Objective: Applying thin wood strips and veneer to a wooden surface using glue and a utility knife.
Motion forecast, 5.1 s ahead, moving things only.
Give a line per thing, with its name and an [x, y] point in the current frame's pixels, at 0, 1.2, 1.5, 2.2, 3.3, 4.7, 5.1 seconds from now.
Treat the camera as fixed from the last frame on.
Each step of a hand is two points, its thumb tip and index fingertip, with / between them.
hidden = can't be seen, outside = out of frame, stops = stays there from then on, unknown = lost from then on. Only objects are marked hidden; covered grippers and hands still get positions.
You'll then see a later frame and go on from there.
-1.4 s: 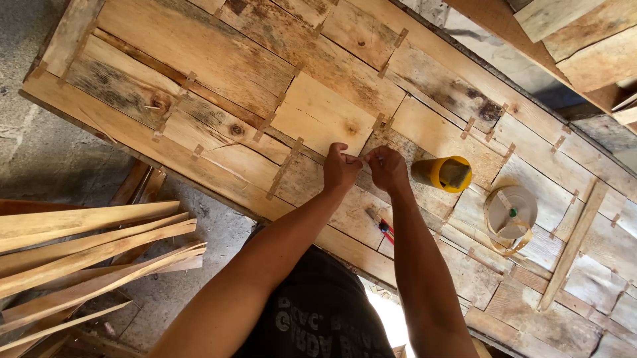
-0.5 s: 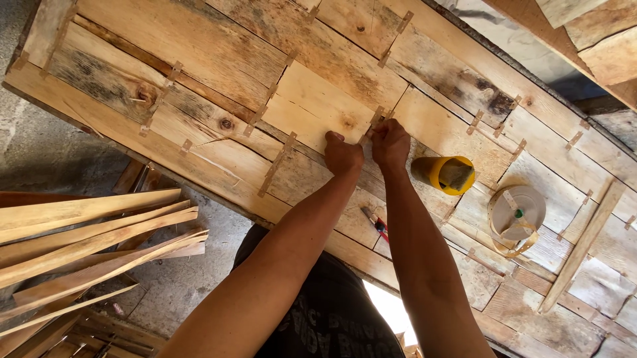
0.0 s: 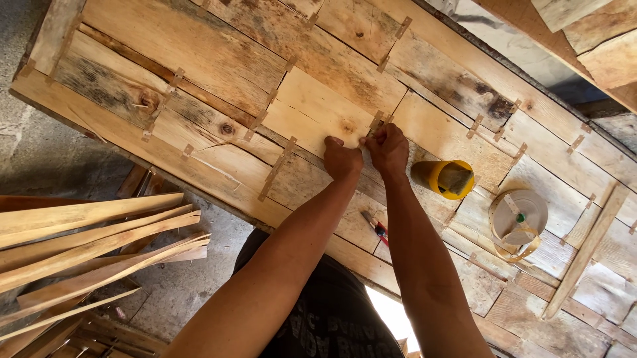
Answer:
red utility knife: [379, 230] [397, 243] [400, 245] [391, 170] [396, 178] [360, 233] [360, 233]
short brown tape strip: [367, 136] [371, 143] [370, 145] [368, 142] [369, 143] [233, 242] [212, 245]
left hand: [363, 142]/[340, 144] [364, 153]/[351, 143] [363, 154]/[351, 145] [360, 153]/[348, 138] [360, 151]/[348, 136] [232, 246]/[218, 237] [211, 250]/[200, 241]
right hand: [362, 137]/[379, 138] [397, 257]/[407, 246] [401, 258]/[408, 249] [401, 182]/[404, 183] [407, 192]/[407, 192] [360, 144]/[379, 150] [348, 147]/[369, 142]

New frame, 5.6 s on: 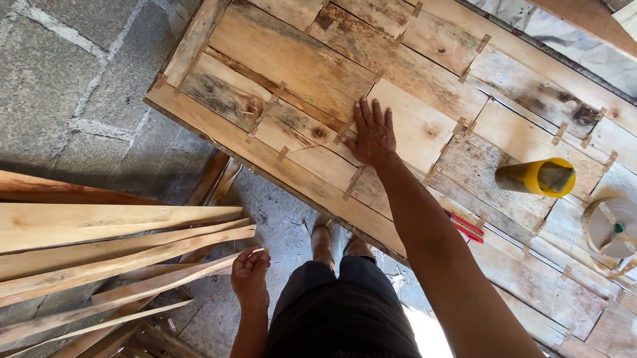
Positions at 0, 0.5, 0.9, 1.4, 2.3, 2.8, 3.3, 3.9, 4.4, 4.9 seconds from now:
red utility knife: [461, 224] [461, 224] [461, 224] [463, 240] [455, 242] stops
short brown tape strip: [264, 250] [258, 248] [267, 241] [283, 232] [477, 251] [525, 218] [511, 121] [479, 110] stops
left hand: [264, 256]/[253, 249] [260, 255]/[251, 246] [265, 244]/[256, 239] [281, 234]/[272, 223] [477, 255]/[459, 221] [523, 218]/[502, 184] [501, 124]/[498, 128] [478, 112]/[475, 120] [478, 111]/[474, 118] [478, 112]/[468, 119]
right hand: [340, 138]/[357, 103] [340, 129]/[357, 98] [375, 177]/[388, 152] [440, 237]/[446, 220] [482, 259]/[478, 250] [544, 223]/[536, 221] [532, 114]/[531, 113] [487, 105]/[487, 105] stops

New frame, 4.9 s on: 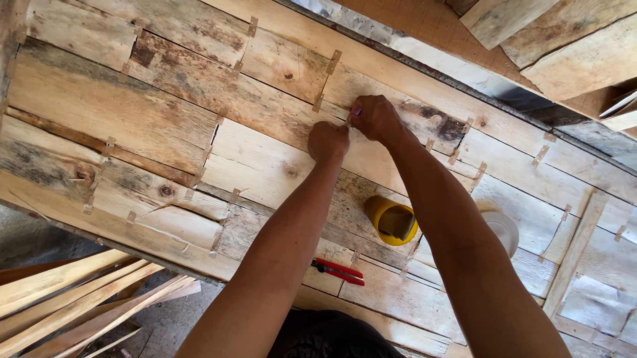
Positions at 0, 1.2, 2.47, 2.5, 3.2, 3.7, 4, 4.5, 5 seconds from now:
red utility knife: [333, 270] [333, 270] [333, 270] [333, 270] [333, 270] [324, 291] [435, 291] [386, 147] [372, 137]
short brown tape strip: [348, 120] [344, 130] [345, 135] [344, 135] [342, 137] [343, 137] stops
left hand: [347, 126]/[339, 133] [331, 123]/[339, 141] [340, 127]/[343, 143] [340, 128]/[343, 143] [335, 129]/[338, 142] [335, 133]/[339, 142] [341, 138]/[341, 143] [344, 135]/[341, 139] [346, 134]/[343, 137]
right hand: [352, 119]/[356, 115] [343, 132]/[357, 111] [362, 125]/[370, 117] [365, 128]/[372, 116] [346, 293]/[346, 281] [337, 302]/[334, 289] [452, 302]/[447, 292] [397, 161]/[398, 144] [385, 148]/[381, 132]

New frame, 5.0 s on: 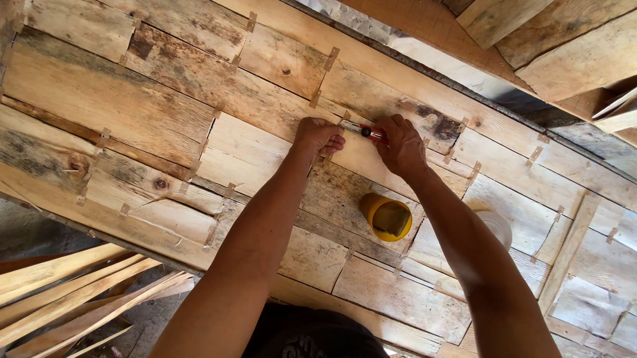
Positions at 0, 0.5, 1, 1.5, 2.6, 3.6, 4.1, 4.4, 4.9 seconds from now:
red utility knife: [368, 132] [364, 131] [403, 142] [411, 255] [350, 283] [356, 281] stops
short brown tape strip: [339, 127] [339, 127] [337, 125] hidden hidden [363, 318] [449, 251] [465, 202] [459, 200]
left hand: [342, 129]/[339, 133] [342, 129]/[341, 132] [329, 110]/[332, 120] [377, 94]/[369, 71] [330, 207]/[352, 203] [374, 352]/[359, 318] [303, 281]/[284, 262] [293, 289]/[267, 261] [297, 292]/[268, 261]
right hand: [380, 143]/[376, 126] [375, 140]/[373, 127] [406, 158]/[412, 144] [404, 261]/[416, 253] [370, 286]/[371, 279] [358, 309]/[359, 305] [447, 246]/[442, 247] [471, 201]/[466, 198] [460, 196]/[460, 194]

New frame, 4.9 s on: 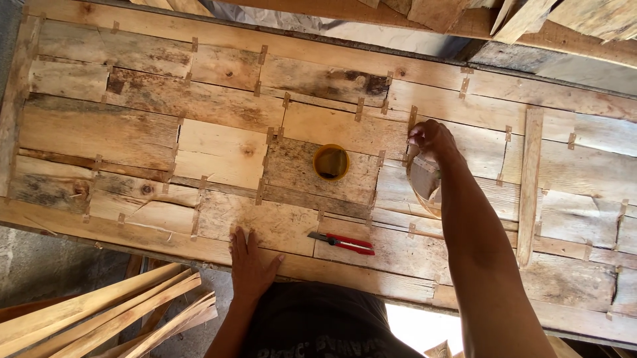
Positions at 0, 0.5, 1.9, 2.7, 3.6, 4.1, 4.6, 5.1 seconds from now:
red utility knife: [342, 243] [342, 243] [342, 243] [337, 232] [403, 287] [480, 187] [466, 185] [449, 228]
roll of brown paper tape: [429, 176] [429, 176] [429, 176] [429, 176] [429, 176] [429, 176] [432, 162] [432, 156]
left hand: [282, 255]/[251, 230] [284, 255]/[252, 230] [286, 259]/[255, 229] [286, 260]/[250, 228] [271, 278]/[244, 245] [300, 317]/[259, 299] [392, 275]/[387, 265] [426, 216]/[420, 215]
right hand: [411, 140]/[411, 139] [407, 143]/[409, 142] [409, 151]/[425, 125] [341, 254]/[341, 234] [389, 310]/[397, 302] [461, 199]/[470, 199] [455, 203]/[457, 199] [442, 244]/[445, 240]

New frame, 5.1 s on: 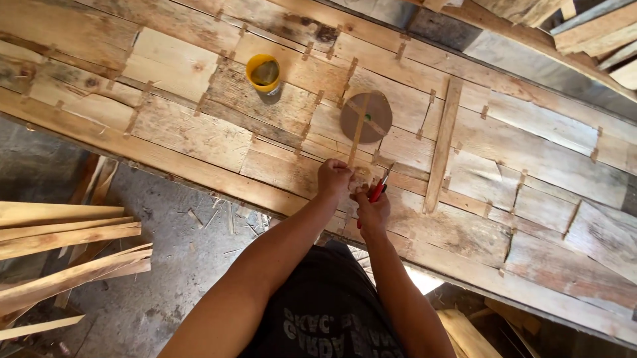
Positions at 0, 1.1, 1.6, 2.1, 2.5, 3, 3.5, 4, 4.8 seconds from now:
red utility knife: [377, 192] [358, 177] [388, 193] [398, 199] stops
long brown tape strip: hidden [336, 185] [332, 189] [332, 185] [307, 178] [278, 155] [230, 119] [227, 97] [241, 66]
left hand: [353, 168]/[348, 168] [343, 173]/[348, 158] [324, 186]/[307, 151] [322, 183]/[307, 168] [299, 167]/[291, 150] [259, 132]/[246, 120] [220, 108]/[205, 89] [202, 75]/[198, 69] [259, 77]/[233, 89]
right hand: [360, 188]/[365, 188] [365, 181]/[358, 169] [386, 199]/[390, 190] [350, 184]/[353, 175] [311, 178]/[310, 177] [300, 171]/[300, 176] [252, 133]/[247, 120] [250, 116]/[249, 117] [260, 80]/[269, 74]

